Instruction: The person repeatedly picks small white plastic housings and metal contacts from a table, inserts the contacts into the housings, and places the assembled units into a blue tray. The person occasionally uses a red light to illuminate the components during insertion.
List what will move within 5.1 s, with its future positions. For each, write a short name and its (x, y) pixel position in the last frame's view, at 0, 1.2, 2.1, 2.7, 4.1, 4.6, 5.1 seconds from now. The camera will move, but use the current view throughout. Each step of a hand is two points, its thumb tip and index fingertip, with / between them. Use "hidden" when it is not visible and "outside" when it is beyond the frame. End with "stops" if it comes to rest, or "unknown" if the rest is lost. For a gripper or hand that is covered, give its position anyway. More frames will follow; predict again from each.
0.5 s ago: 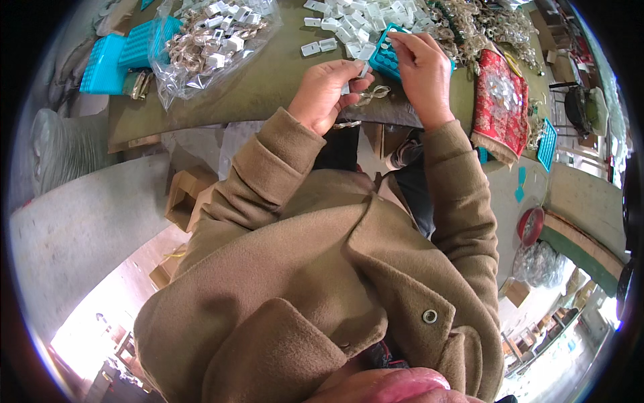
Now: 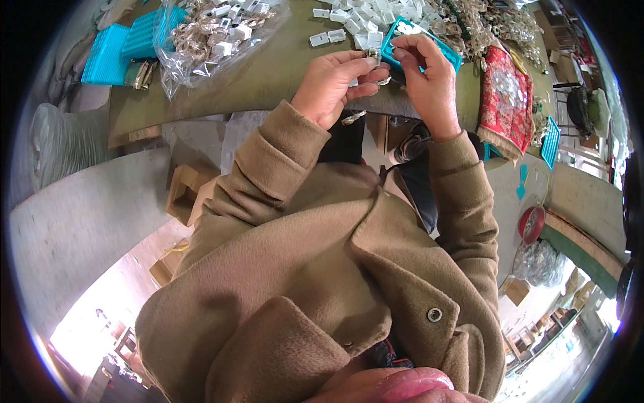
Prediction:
white housing with LED wire string: (372, 59) (450, 125) (432, 124) (406, 125) (394, 102) (389, 96) (391, 89)
left hand: (370, 56)/(378, 59) (436, 135)/(441, 135) (423, 113)/(427, 124) (401, 117)/(413, 126) (385, 88)/(394, 107) (386, 85)/(387, 100) (396, 81)/(394, 92)
right hand: (401, 54)/(399, 43) (445, 122)/(431, 120) (430, 138)/(430, 108) (425, 123)/(428, 106) (409, 104)/(411, 100) (407, 100)/(405, 95) (407, 94)/(405, 88)

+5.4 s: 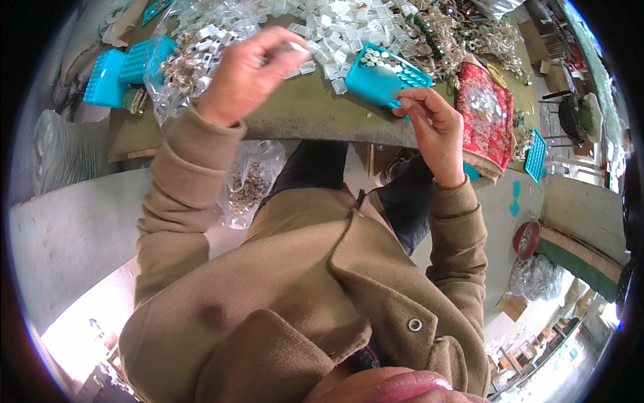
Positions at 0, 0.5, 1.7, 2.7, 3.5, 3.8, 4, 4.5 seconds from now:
white hinged plastic housing: (298, 70) (298, 70) (298, 70) (298, 70) (303, 68) (329, 89) (345, 116) (368, 101)
small circuit board with LED wire: hidden hidden (368, 32) (365, 102) (368, 121) (376, 118) (372, 125) (372, 131)
left hand: (299, 59)/(301, 52) (295, 51)/(297, 40) (345, 90)/(358, 94) (356, 101)/(360, 99) (302, 72)/(303, 60) (326, 93)/(328, 82) (353, 121)/(359, 107) (359, 109)/(364, 94)
right hand: (407, 104)/(403, 96) (413, 37)/(417, 28) (379, 27)/(371, 24) (376, 95)/(378, 93) (380, 114)/(383, 112) (378, 110)/(379, 109) (375, 114)/(375, 116) (381, 118)/(376, 119)

